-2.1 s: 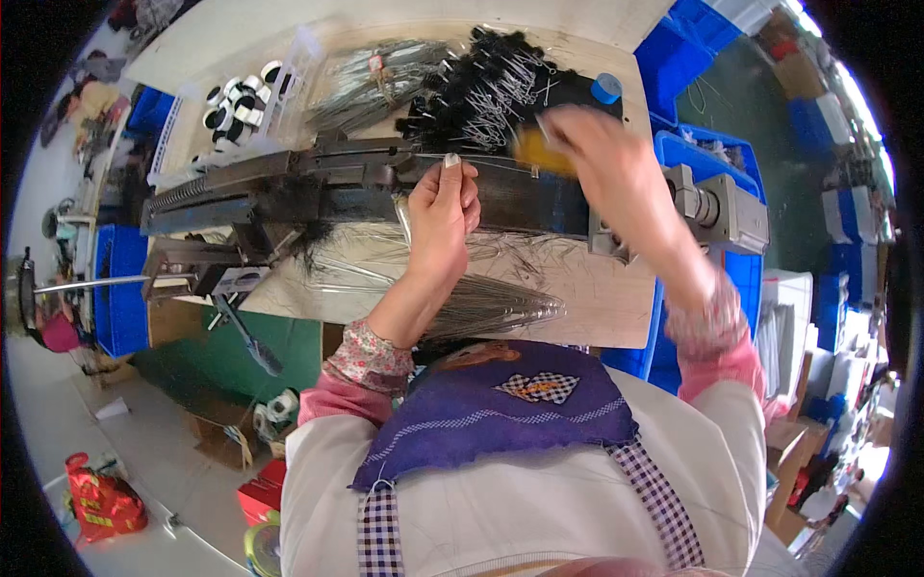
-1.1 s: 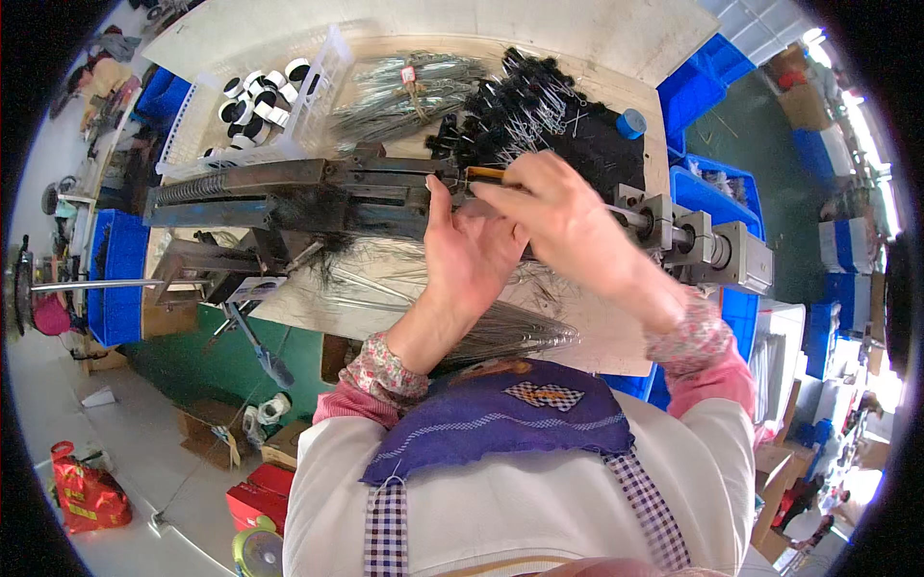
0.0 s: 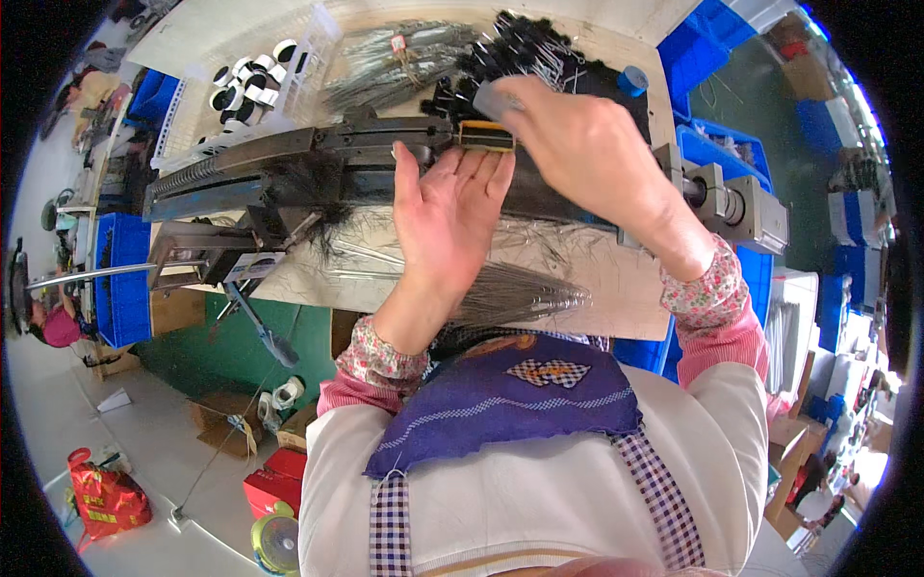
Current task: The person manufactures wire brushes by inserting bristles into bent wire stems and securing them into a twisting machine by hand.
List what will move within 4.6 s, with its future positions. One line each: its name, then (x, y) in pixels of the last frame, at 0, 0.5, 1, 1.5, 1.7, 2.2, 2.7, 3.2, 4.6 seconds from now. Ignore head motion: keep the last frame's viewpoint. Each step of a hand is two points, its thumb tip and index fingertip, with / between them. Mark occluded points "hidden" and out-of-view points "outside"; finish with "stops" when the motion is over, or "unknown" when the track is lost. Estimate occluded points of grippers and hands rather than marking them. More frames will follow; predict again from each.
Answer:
yellow bristle tray: (487, 137) (493, 148) (520, 193) (520, 193) (520, 193) (520, 193) (520, 193) hidden (509, 195)
small gray metal plate: (494, 101) (540, 198) (563, 261) (750, 232) (623, 230) (552, 160) (555, 185) (558, 148) (495, 179)
silver clamp lever: (468, 216) (468, 216) (468, 216) (468, 216) (468, 216) (462, 188) (351, 195) (443, 210) (443, 210)
blue-handled feeder lever: (269, 335) (269, 335) (269, 335) (239, 293) (263, 339) stops
bent wire brush stem 1: (498, 137) (498, 137) (498, 137) (498, 137) (498, 137) (521, 142) (522, 148) hidden hidden
bent wire brush stem 2: hidden hidden hidden (649, 225) (543, 257) (462, 187) (502, 174) (542, 163) (468, 138)
left hand: (395, 142)/(481, 134) (455, 135)/(485, 132) (364, 284)/(308, 254) (289, 303)/(240, 296) (538, 307)/(543, 256) (483, 211)/(494, 219) (289, 260)/(306, 245) (547, 174)/(539, 175) (412, 226)/(417, 230)
right hand: (521, 124)/(524, 109) (555, 206)/(549, 188) (567, 266)/(571, 248) (700, 210)/(704, 201) (574, 224)/(561, 208) (568, 161)/(554, 139) (578, 173)/(561, 153) (561, 158)/(564, 144) (508, 169)/(492, 152)

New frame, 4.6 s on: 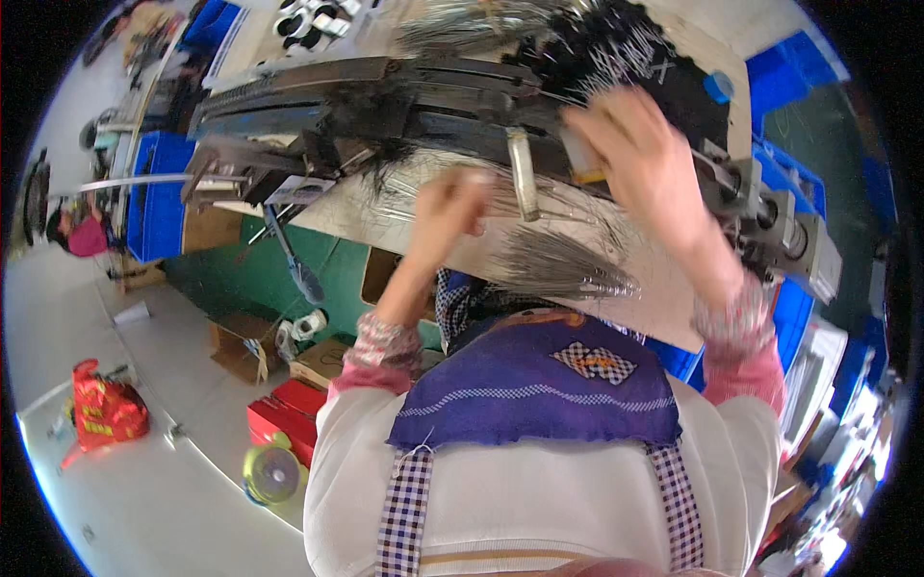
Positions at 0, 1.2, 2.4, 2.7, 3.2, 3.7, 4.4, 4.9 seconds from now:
yellow bristle tray: (588, 169) (675, 133) (562, 101) (581, 107) (578, 101) (579, 102) (576, 102) (580, 110)
small gray metal plate: (580, 149) hidden (585, 111) (605, 84) (591, 92) (589, 81) (617, 48) hidden
bent wire brush stem 2: (560, 100) (605, 114) hidden hidden (612, 123) stops
left hand: (480, 177)/(483, 182) (595, 108)/(604, 137) (504, 89)/(600, 101) (500, 93)/(592, 96) (512, 87)/(593, 95) (497, 88)/(583, 97) (495, 90)/(575, 100) (538, 88)/(573, 95)
right hand: (595, 142)/(582, 120) (705, 131)/(696, 111) (609, 153)/(581, 87) (633, 99)/(618, 81) (618, 101)/(606, 89) (612, 85)/(601, 71) (637, 70)/(633, 41) (622, 151)/(621, 112)

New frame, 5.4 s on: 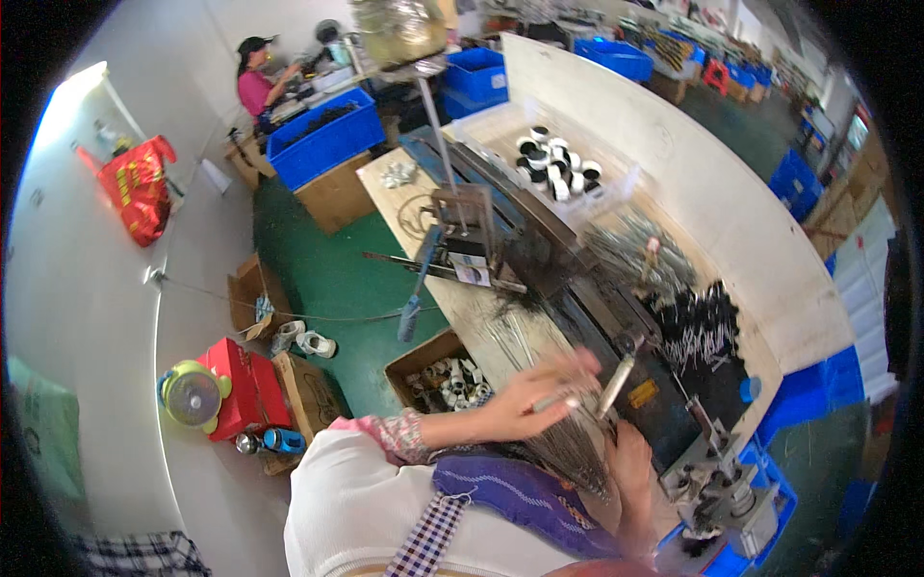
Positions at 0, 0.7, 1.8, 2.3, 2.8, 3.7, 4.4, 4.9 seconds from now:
yellow bristle tray: (642, 392) (642, 392) (642, 392) (642, 392) (642, 392) (644, 392) (648, 405) (614, 460)
small gray metal plate: hidden hidden (663, 387) (670, 370) (677, 352) hidden hidden hidden
silver clamp lever: (615, 387) (615, 387) (593, 301) (622, 364) stops
bent wire brush stem 2: (674, 384) (674, 384) (674, 361) hidden hidden hidden hidden hidden
bent wire brush stem 3: hidden (660, 422) hidden (680, 396) (660, 341) (670, 360) stops
left hand: (566, 417)/(593, 376) (531, 361)/(540, 327) (556, 271)/(564, 282) (674, 400)/(666, 406) (618, 347)/(618, 364) (401, 283)/(397, 275) (509, 285)/(516, 300) (676, 368)/(671, 384)
right hand: (607, 430)/(618, 428) (687, 455)/(691, 458) (673, 402)/(676, 390) (703, 397)/(714, 379) (664, 346)/(672, 337) (645, 381)/(663, 394) (658, 402)/(669, 402) (631, 455)/(639, 449)

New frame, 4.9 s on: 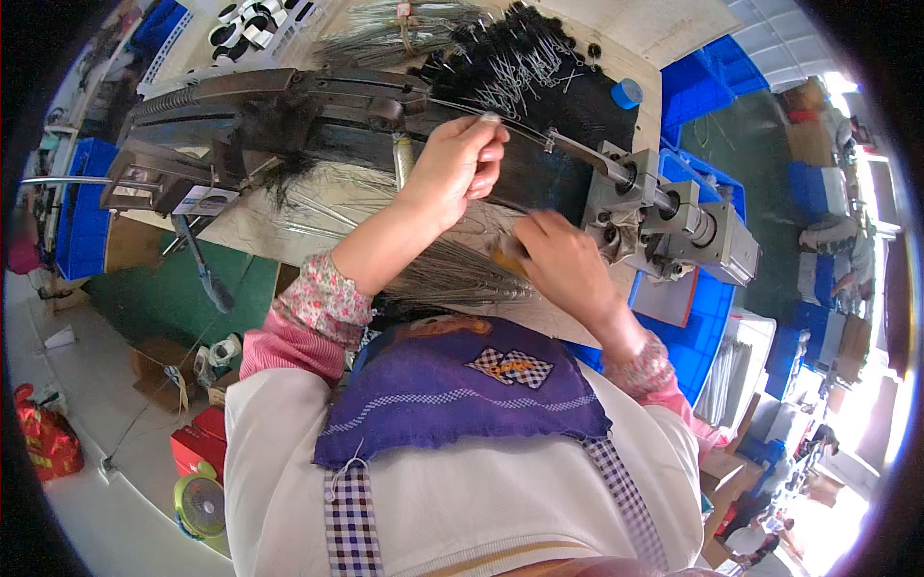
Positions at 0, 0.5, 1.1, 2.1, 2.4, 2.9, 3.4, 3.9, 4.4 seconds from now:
yellow bristle tray: (507, 257) (479, 119) (470, 110) (463, 115) (462, 110) (459, 109) (470, 127) (496, 162) (496, 162)
small gray metal plate: hidden hidden hidden (475, 104) (464, 82) (474, 101) (474, 182) (473, 232) (646, 217)
blue-handled feeder lever: (208, 278) (208, 278) (208, 278) (208, 278) (208, 278) (208, 278) (208, 278) (208, 278) (189, 247)
bent wire brush stem 3: (488, 115) (467, 114) (493, 119) stops
left hand: (499, 122)/(505, 143) (477, 121)/(492, 146) (404, 89)/(502, 108) (397, 96)/(484, 106) (381, 93)/(465, 104) (378, 102)/(448, 126) (433, 111)/(462, 117) (353, 264)/(328, 202) (226, 267)/(185, 255)
right hand: (518, 245)/(523, 233) (496, 121)/(482, 105) (553, 86)/(537, 55) (504, 112)/(492, 99) (497, 104)/(490, 80) (502, 121)/(509, 106) (507, 188)/(501, 162) (481, 242)/(482, 221) (605, 209)/(613, 198)

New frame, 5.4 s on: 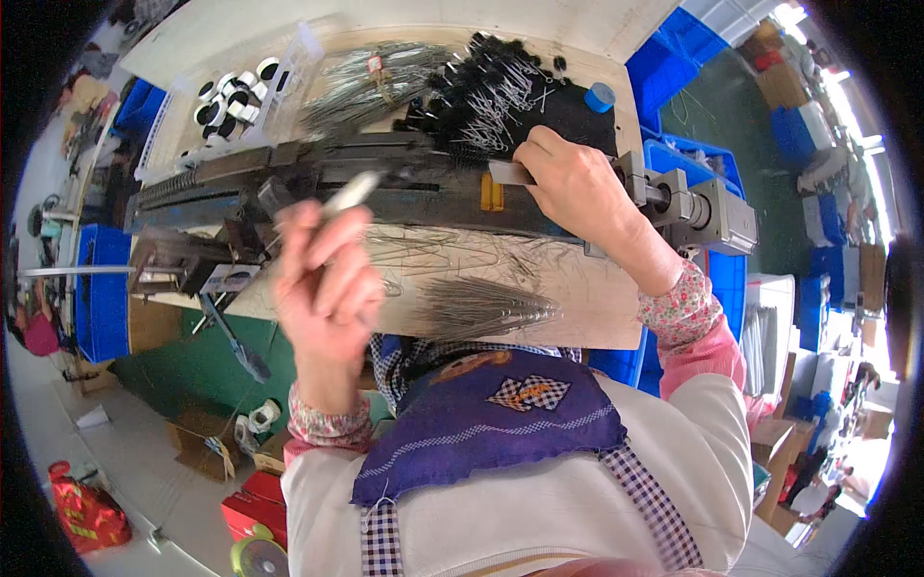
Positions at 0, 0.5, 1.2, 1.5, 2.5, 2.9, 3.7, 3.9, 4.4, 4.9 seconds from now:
yellow bristle tray: (492, 192) (492, 192) (492, 192) (492, 192) (611, 215) (463, 154) (447, 150) (459, 155) stops
small gray metal plate: (510, 173) (483, 159) (447, 143) (419, 149) (640, 199) (593, 178) (494, 146) (470, 141) stops
silver clamp lever: (351, 193) (319, 219) (317, 213) (408, 216) stops
bent wire brush stem 4: (527, 186) (520, 170) (430, 145) (440, 147) (469, 154) (448, 153) hidden hidden hidden hidden
left hand: (285, 212)/(306, 214) (519, 186)/(517, 192) (332, 177)/(379, 181) (443, 228)/(428, 213) (518, 161)/(523, 189) (465, 156)/(482, 177) (388, 159)/(461, 139) (391, 163)/(464, 148) (392, 157)/(463, 141) (389, 160)/(463, 138)
right hand: (532, 182)/(529, 167) (535, 151)/(536, 131) (433, 154)/(434, 137) (431, 155)/(429, 137) (610, 191)/(614, 185) (479, 147)/(464, 134) (488, 177)/(445, 152) (496, 139)/(484, 129) (490, 144)/(479, 138) (488, 141)/(469, 125)

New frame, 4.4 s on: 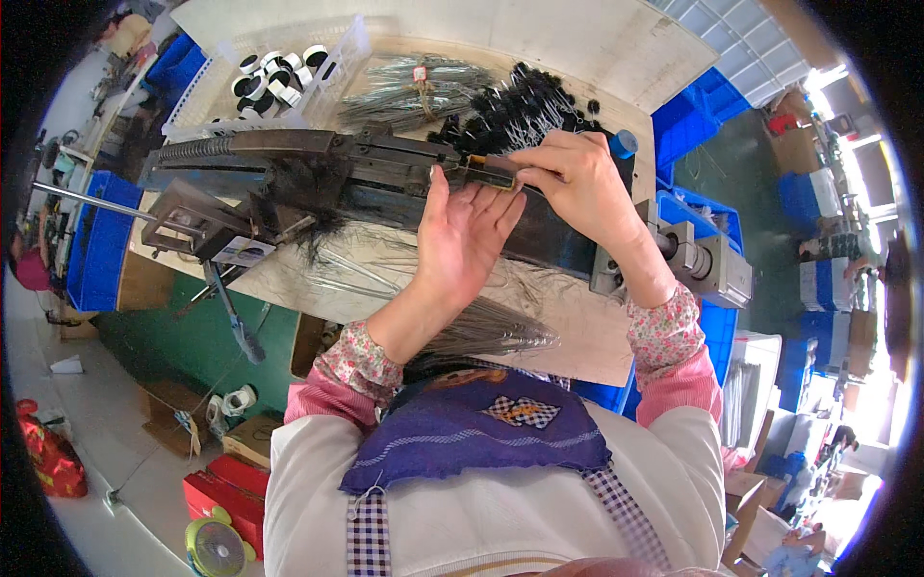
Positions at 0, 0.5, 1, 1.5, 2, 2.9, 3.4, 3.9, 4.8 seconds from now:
yellow bristle tray: (491, 173) (492, 174) (494, 173) (495, 172) (486, 168) (501, 193) (498, 222) stops
small gray metal plate: (502, 163) (504, 164) (503, 161) (510, 162) hidden hidden (559, 290) (664, 251) (529, 200)
silver clamp lever: (435, 231) (435, 231) (435, 231) (435, 231) (435, 231) (435, 231) (435, 231) (435, 231) (365, 188)
blue-handled feeder lever: (241, 329) (241, 329) (241, 329) (241, 329) (241, 329) (241, 329) (236, 305) (230, 275) (254, 324)
bent wire brush stem 5: hidden hidden hidden hidden hidden hidden hidden (574, 290) (556, 235)
left hand: (434, 167)/(500, 166) (431, 169)/(502, 164) (435, 164)/(503, 164) (434, 162)/(507, 167) (431, 169)/(496, 178) (482, 185)/(488, 187) (318, 298)/(271, 266) (289, 298)/(253, 273) (306, 194)/(327, 184)
right hand: (526, 175)/(517, 167) (524, 171)/(509, 153) (525, 174)/(513, 160) (536, 176)/(525, 161) (519, 187)/(502, 177) (533, 277)/(528, 257) (540, 286)/(548, 273) (640, 236)/(636, 231) (548, 204)/(538, 195)

